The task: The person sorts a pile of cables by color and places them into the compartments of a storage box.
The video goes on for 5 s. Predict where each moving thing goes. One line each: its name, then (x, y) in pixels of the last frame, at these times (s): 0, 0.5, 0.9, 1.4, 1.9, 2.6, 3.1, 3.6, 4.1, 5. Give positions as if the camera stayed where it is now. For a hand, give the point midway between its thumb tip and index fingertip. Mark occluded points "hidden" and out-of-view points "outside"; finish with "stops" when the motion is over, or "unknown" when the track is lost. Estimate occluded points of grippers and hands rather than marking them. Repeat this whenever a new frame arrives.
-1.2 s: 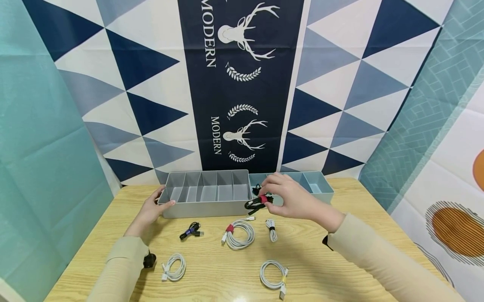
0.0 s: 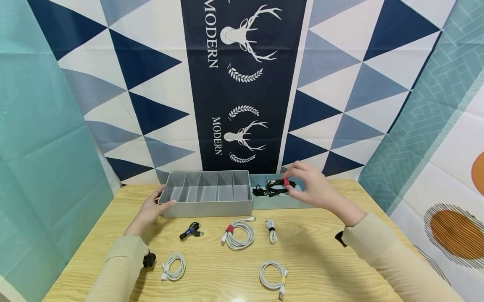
black cable with red strap: (281, 185) (287, 181) (293, 177) (296, 176) (299, 176) (300, 179) (300, 183) (301, 185) stops
right hand: (293, 183) (300, 179) (305, 176) (309, 175) (312, 175) (311, 178) (310, 182) (311, 186) (314, 188) (318, 181)

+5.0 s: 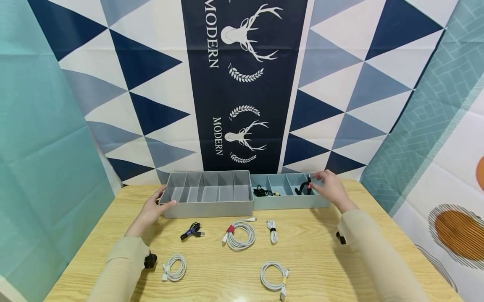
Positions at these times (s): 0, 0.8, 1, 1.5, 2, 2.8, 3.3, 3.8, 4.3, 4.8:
right hand: (320, 181) (314, 174) (313, 172) (308, 170) (300, 171) (280, 175) (264, 183) (248, 193) (235, 202) (222, 212)

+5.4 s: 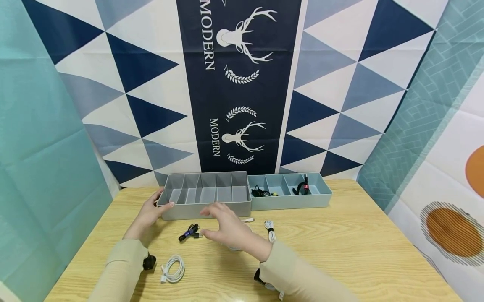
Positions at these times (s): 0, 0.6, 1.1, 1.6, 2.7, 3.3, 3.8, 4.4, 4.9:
black cable with blue strap: (190, 232) (190, 232) (190, 232) (190, 232) (190, 232) (193, 234) (198, 235) (201, 231) (206, 226)
right hand: (208, 223) (206, 230) (206, 230) (207, 233) (202, 232) (208, 236) (213, 237) (216, 232) (220, 227)

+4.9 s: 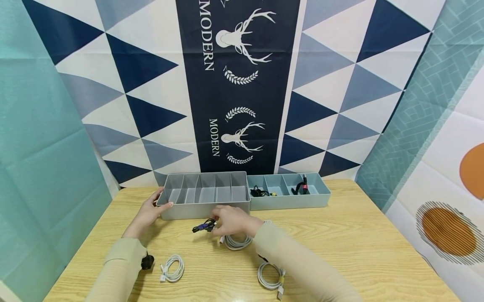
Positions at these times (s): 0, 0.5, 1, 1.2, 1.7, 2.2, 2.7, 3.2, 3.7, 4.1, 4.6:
black cable with blue strap: (205, 226) (207, 221) (211, 214) (213, 211) (217, 206) (221, 201) (230, 194) (243, 186) (257, 179) (268, 174) (283, 171)
right hand: (219, 227) (222, 222) (225, 215) (228, 212) (232, 206) (237, 203) (245, 196) (259, 188) (272, 181) (282, 177) (298, 174)

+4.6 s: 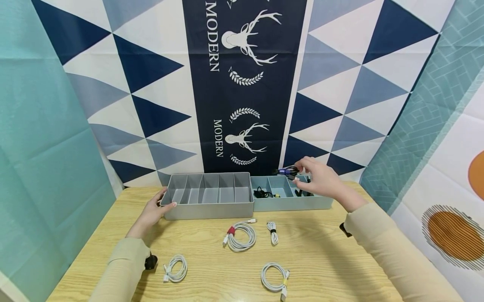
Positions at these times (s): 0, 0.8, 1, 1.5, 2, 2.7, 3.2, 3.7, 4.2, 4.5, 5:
black cable with blue strap: (287, 172) (310, 170) (316, 170) (324, 173) (327, 177) (325, 184) (324, 189) stops
right hand: (302, 176) (325, 173) (330, 173) (338, 177) (341, 183) (338, 189) (336, 192) (337, 191) (336, 189) (335, 187) (334, 191)

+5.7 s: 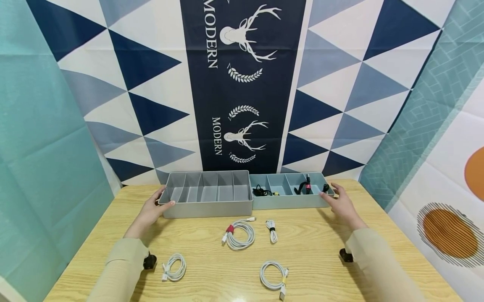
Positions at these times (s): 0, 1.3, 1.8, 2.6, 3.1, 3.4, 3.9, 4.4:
left hand: (176, 194) (176, 194) (178, 200) (196, 221) (194, 239) (191, 246) (190, 255) (188, 258)

